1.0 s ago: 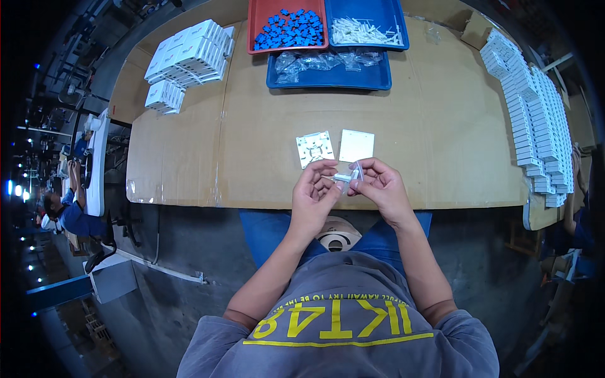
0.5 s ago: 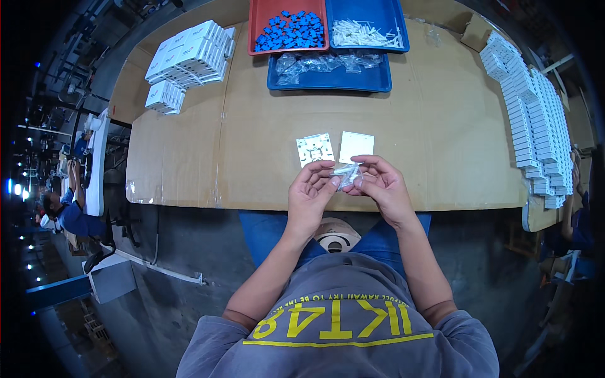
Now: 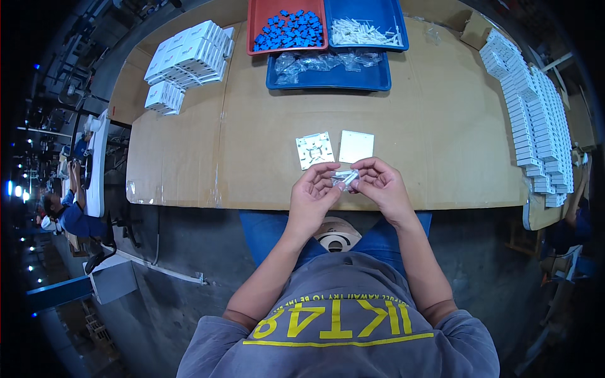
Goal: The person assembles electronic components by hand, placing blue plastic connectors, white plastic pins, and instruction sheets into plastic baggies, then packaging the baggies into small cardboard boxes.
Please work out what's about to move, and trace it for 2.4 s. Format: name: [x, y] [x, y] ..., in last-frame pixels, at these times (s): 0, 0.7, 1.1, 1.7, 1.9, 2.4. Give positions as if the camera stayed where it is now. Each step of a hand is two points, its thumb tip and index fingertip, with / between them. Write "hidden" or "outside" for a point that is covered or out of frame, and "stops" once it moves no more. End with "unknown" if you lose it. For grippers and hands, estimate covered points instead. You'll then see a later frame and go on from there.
left hand: [342, 186]/[338, 166] [339, 187]/[336, 171] [339, 190]/[336, 171] [337, 187]/[333, 170] [334, 184]/[334, 171] [327, 180]/[331, 170]

